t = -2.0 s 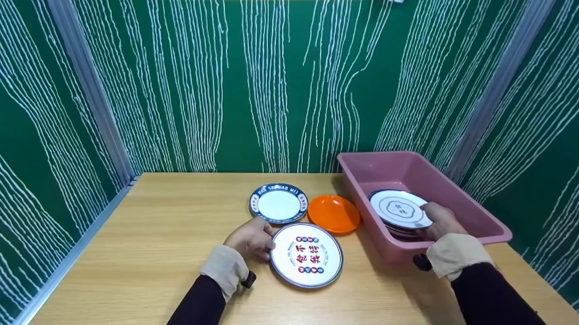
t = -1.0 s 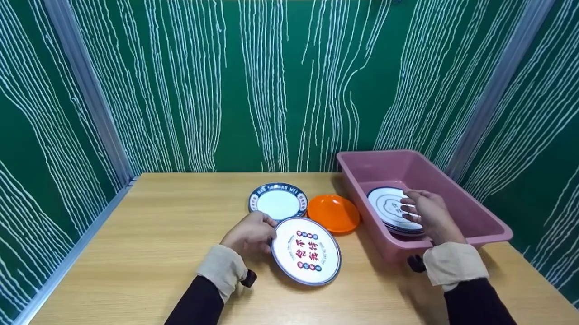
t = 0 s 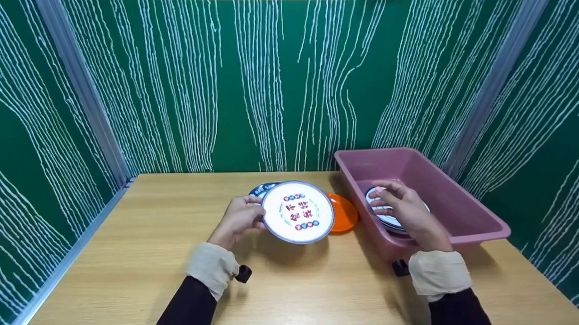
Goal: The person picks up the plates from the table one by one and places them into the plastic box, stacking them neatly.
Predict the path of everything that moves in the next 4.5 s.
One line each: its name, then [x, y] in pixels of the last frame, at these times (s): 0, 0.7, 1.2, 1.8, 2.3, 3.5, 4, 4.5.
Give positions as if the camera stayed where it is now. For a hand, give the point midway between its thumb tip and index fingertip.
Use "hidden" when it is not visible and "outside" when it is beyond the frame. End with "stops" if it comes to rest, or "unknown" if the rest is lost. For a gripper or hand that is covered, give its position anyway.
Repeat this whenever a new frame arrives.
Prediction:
white plate with red Chinese characters: [298, 212] [303, 195] [302, 191] [308, 194] [328, 183] [392, 181] [401, 190] [402, 198]
white plate with lettered blue rim: [262, 190] [262, 190] [262, 190] [262, 190] [262, 190] [262, 190] [287, 199] [286, 201]
left hand: [276, 205] [282, 197] [284, 199] [294, 205] [290, 203] [263, 209] [265, 213] [266, 215]
right hand: [384, 186] [359, 189] [347, 198] [345, 202] [368, 190] [430, 185] [434, 194] [427, 200]

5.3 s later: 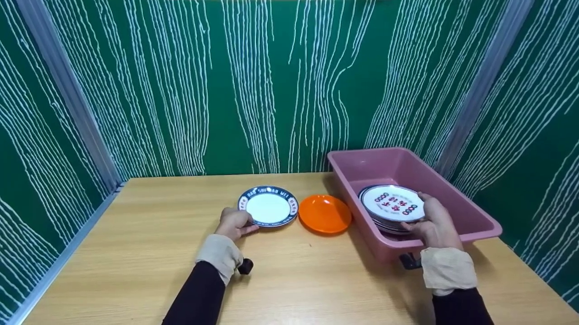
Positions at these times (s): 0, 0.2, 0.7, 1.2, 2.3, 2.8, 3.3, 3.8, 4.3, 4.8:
white plate with lettered blue rim: [268, 207] [267, 208] [267, 208] [266, 194] [302, 187] [314, 191] [325, 194] [333, 196] [361, 184] [381, 181]
left hand: [256, 216] [257, 216] [258, 211] [253, 201] [284, 191] [295, 193] [306, 198] [308, 196] [308, 204] [314, 213]
right hand: [429, 195] [431, 194] [433, 193] [433, 197] [412, 176] [378, 180] [369, 190] [376, 189] [404, 184] [419, 187]

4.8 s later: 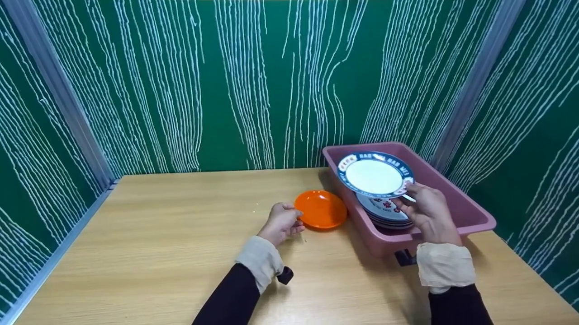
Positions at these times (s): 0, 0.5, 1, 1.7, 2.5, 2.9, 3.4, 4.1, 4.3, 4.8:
white plate with lettered blue rim: [375, 174] [386, 183] [387, 188] [391, 193] [387, 194] [387, 192] [384, 192] [386, 198] stops
small orange plate: [320, 209] [320, 209] [319, 208] [322, 207] [320, 209] [320, 204] [312, 183] [333, 175] [344, 177] [360, 182]
left hand: [309, 209] [310, 211] [309, 213] [312, 215] [311, 216] [311, 211] [305, 193] [323, 184] [332, 185] [349, 187]
right hand: [415, 181] [422, 189] [422, 192] [421, 193] [421, 194] [427, 190] [423, 188] [402, 181] [393, 180] [399, 187]

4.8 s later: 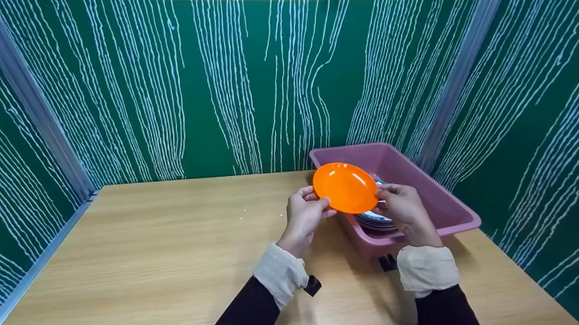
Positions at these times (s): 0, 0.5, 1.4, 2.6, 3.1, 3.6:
small orange plate: [346, 188] [364, 182] [377, 190] [376, 198] stops
left hand: [336, 190] [352, 206] [361, 215] [361, 214] [362, 214] [357, 212]
right hand: [386, 189] [402, 189] [410, 195] [406, 187] stops

